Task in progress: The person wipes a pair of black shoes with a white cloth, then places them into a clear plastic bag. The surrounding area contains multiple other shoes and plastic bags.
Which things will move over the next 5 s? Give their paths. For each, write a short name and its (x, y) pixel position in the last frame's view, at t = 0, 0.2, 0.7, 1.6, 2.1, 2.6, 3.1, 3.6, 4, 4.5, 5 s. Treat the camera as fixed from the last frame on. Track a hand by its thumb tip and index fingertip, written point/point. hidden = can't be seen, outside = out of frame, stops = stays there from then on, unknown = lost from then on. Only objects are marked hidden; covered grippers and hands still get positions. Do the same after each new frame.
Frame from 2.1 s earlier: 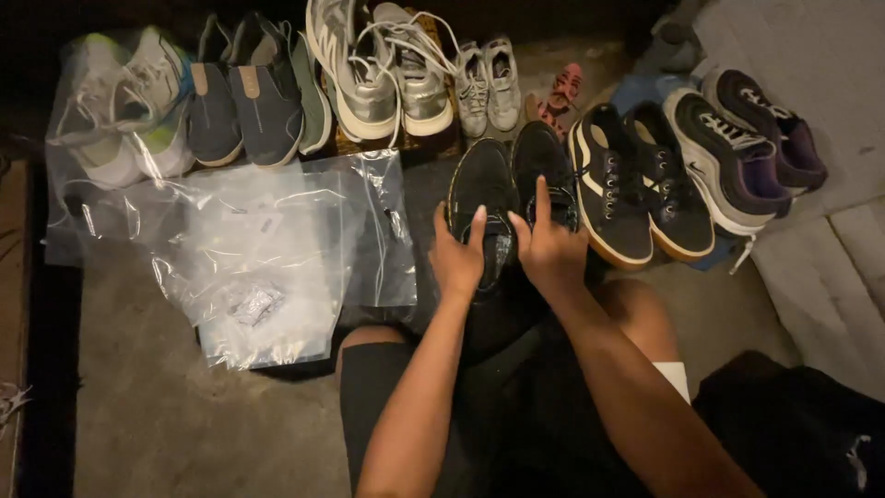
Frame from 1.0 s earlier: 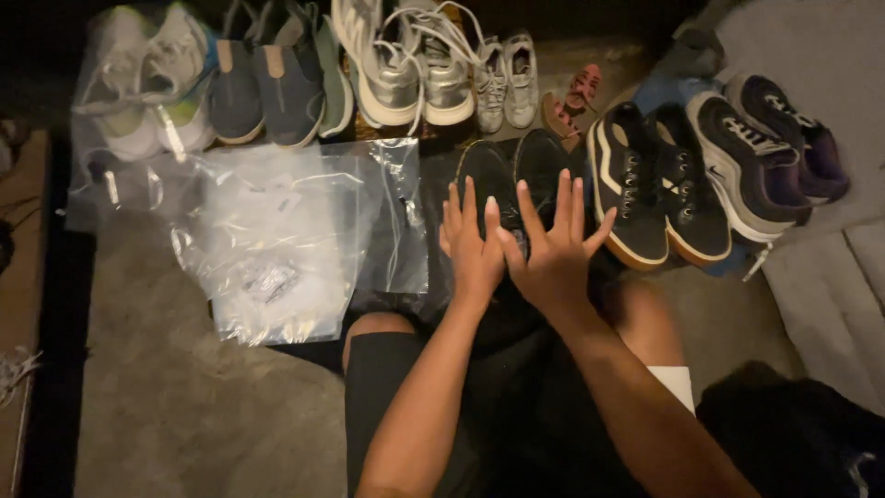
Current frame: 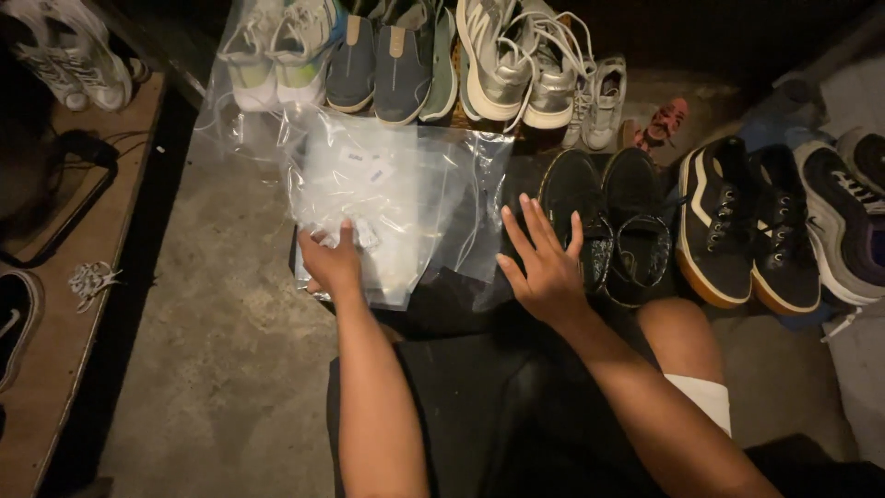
small clear bag of white packets: (346, 235) (354, 232) (361, 229) (605, 219) (654, 215) (615, 215) (607, 223) (594, 218) (589, 220) stops
left hand: (351, 224)/(317, 227) (346, 223)/(338, 228) (367, 227)/(323, 225) (606, 240)/(587, 217) (641, 249)/(628, 218) (602, 211)/(568, 186) (598, 207)/(577, 185) (592, 203)/(572, 188) (576, 198)/(568, 191) (578, 201)/(555, 190) (578, 221)/(553, 204)
right hand: (499, 254)/(503, 211) (497, 257)/(501, 214) (493, 268)/(498, 222) (597, 240)/(613, 215) (697, 213)/(749, 192) (662, 226)/(677, 238) (620, 230)/(636, 205) (597, 228)/(615, 212) (595, 215)/(609, 211) (601, 238)/(604, 234) (603, 230)/(611, 239)

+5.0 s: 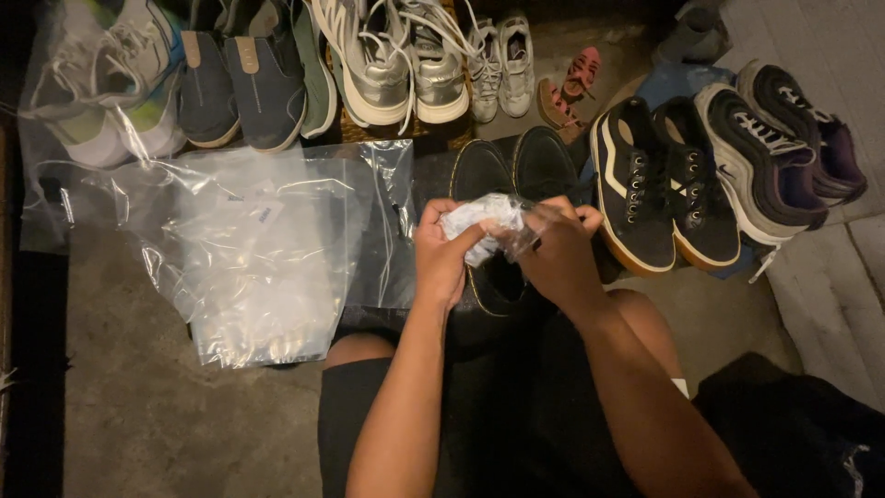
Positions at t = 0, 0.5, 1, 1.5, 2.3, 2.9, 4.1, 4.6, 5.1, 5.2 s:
small clear bag of white packets: (491, 225) (487, 233) (266, 307) (270, 292) (264, 306) stops
small white packet: hidden hidden (513, 210) (545, 194) (518, 211) (503, 206) (496, 250) (473, 249) stops
small white packet: hidden hidden (542, 222) (576, 207) (551, 214) (554, 200) (536, 209) (512, 212) stops
left hand: (486, 226)/(458, 212) (484, 249)/(482, 206) (259, 295)/(252, 303) (260, 303)/(219, 322) (506, 203)/(513, 197) (490, 214)/(486, 216) (531, 224)/(531, 214) (500, 218)/(503, 229) (505, 218)/(510, 222) (496, 220)/(500, 215)
right hand: (511, 235)/(522, 241) (502, 237)/(499, 229) (515, 213)/(512, 224) (551, 200)/(543, 217) (538, 215)/(522, 235) (569, 191)/(552, 182) (533, 224)/(534, 211) (557, 200)/(545, 197) (515, 230)/(510, 218) (506, 241)/(505, 224)

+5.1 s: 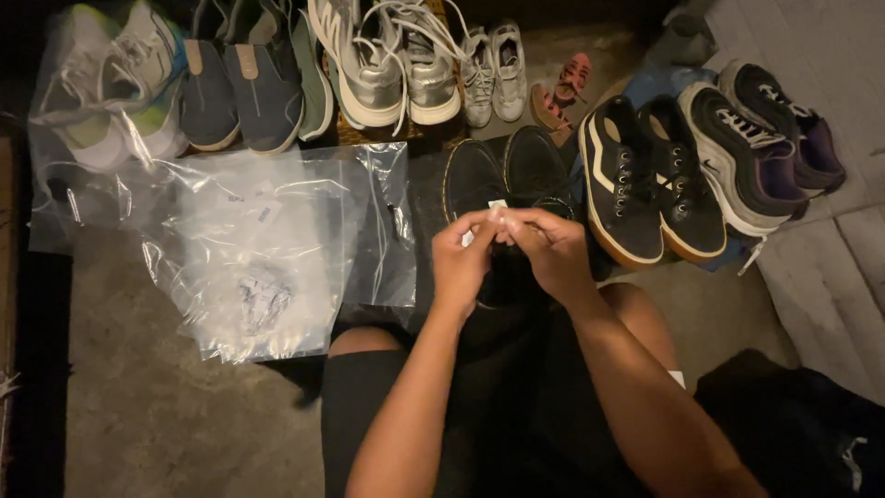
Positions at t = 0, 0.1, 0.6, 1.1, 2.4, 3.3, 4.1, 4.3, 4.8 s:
small white packet: (467, 238) (465, 238) (485, 249) (485, 243) (478, 247) (486, 250) (477, 224) (482, 227) (514, 242)
small white packet: (498, 209) (501, 210) (531, 222) (533, 214) (514, 217) (528, 222) (564, 233) (557, 225) (557, 225)
left hand: (495, 211)/(501, 215) (487, 214)/(491, 209) (512, 233)/(519, 233) (511, 225)/(513, 235) (512, 233)/(513, 235) (517, 232)/(521, 242) (490, 222)/(468, 212) (499, 228)/(480, 224) (513, 251)/(516, 232)
right hand: (506, 222)/(500, 212) (497, 233)/(496, 218) (505, 225)/(503, 223) (511, 215)/(517, 226) (528, 215)/(523, 215) (530, 211)/(521, 222) (563, 222)/(565, 225) (567, 215)/(569, 221) (513, 252)/(514, 230)

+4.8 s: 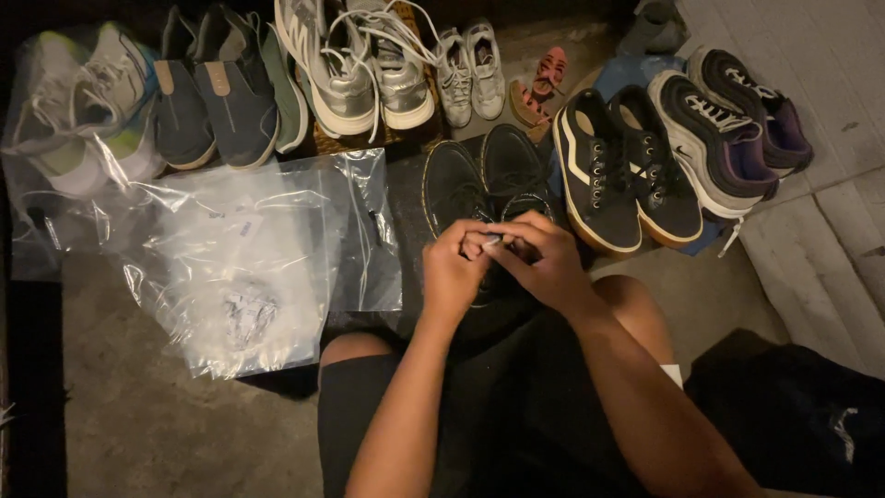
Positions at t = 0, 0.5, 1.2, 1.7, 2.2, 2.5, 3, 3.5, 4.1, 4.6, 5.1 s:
small white packet: (491, 239) (505, 231) (477, 225) (484, 225) (496, 229) (497, 228) (481, 226) (482, 225) (483, 224) (500, 216) (501, 223)
left hand: (492, 248)/(492, 229) (499, 239)/(502, 232) (491, 224)/(486, 221) (485, 231)/(483, 214) (490, 233)/(494, 224) (491, 235)/(497, 230) (482, 227)/(475, 215) (495, 240)/(494, 230) (481, 228)/(484, 222) (498, 234)/(500, 229) (489, 241)/(481, 261)
right hand: (489, 250)/(489, 227) (517, 218)/(512, 227) (492, 241)/(495, 251) (487, 237)/(485, 230) (500, 226)/(498, 217) (498, 227)/(498, 221) (485, 240)/(488, 234) (490, 231)/(489, 222) (497, 232)/(497, 228) (501, 227)/(506, 226) (484, 230)/(489, 235)

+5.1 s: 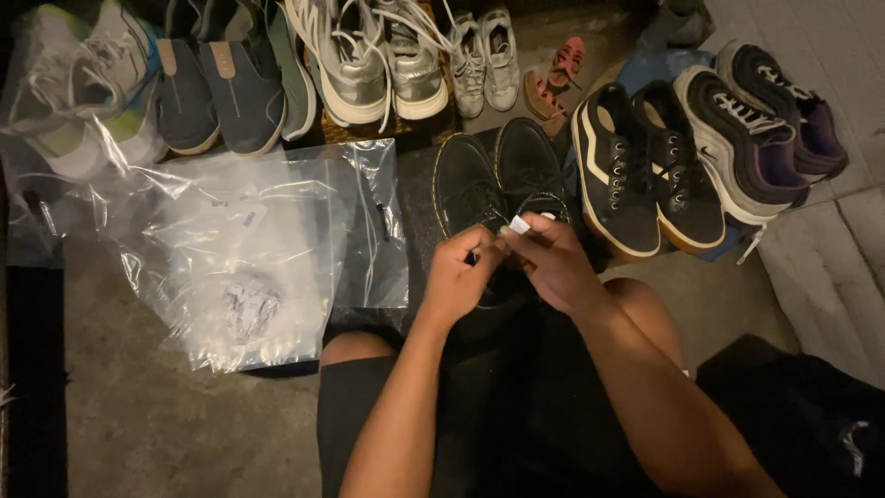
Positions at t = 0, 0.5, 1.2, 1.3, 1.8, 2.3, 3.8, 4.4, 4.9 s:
black leather shoe with yellow stitching: (532, 191) (532, 191) (532, 191) (532, 191) (532, 191) (531, 202) (534, 210) (529, 199) (524, 182)
small white packet: (517, 225) (507, 224) (479, 232) (483, 235) (485, 263) hidden hidden hidden hidden
left hand: (504, 243)/(494, 264) (502, 236)/(503, 238) (471, 224)/(472, 228) (475, 225)/(474, 227) (476, 228)/(473, 222) (502, 252)/(498, 239) (531, 263)/(514, 264) (513, 225)/(477, 190) (501, 210)/(473, 173)
right hand: (499, 232)/(503, 237) (514, 220)/(517, 230) (635, 179)/(594, 185) (635, 179)/(593, 187) (555, 205)/(558, 181) (522, 240)/(532, 197) (522, 240)/(514, 216) (519, 215)/(532, 175) (503, 221)/(496, 181)

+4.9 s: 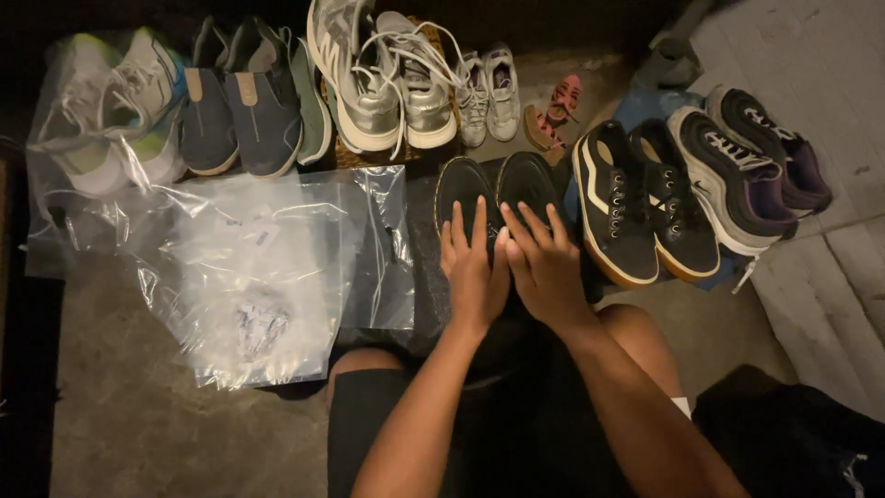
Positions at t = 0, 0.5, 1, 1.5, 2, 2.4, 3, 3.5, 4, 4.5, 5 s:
black leather shoe with yellow stitching: (466, 214) (470, 235) (468, 229) (466, 225) (466, 221) (464, 224) (470, 228) (457, 228) (467, 228) (464, 232) (460, 225)
black leather shoe with yellow stitching: (530, 210) (525, 220) (526, 221) (531, 224) (529, 222) (528, 215) (535, 224) (540, 223) (529, 221) (522, 228) (526, 219)
left hand: (507, 236)/(481, 200) (441, 217)/(420, 209) (478, 233)/(449, 208) (432, 241)/(445, 217) (444, 230)/(441, 226) (523, 243)/(501, 207) (539, 280)/(502, 238) (472, 256)/(436, 232) (487, 278)/(435, 221) (499, 259)/(433, 229) (492, 232)/(472, 194)
right hand: (509, 246)/(502, 208) (510, 239)/(514, 198) (505, 243)/(526, 203) (477, 267)/(495, 217) (474, 240)/(519, 185) (521, 235)/(538, 192) (511, 274)/(513, 245) (563, 244)/(615, 205) (552, 255)/(573, 209) (513, 262)/(545, 216) (512, 230)/(523, 189)

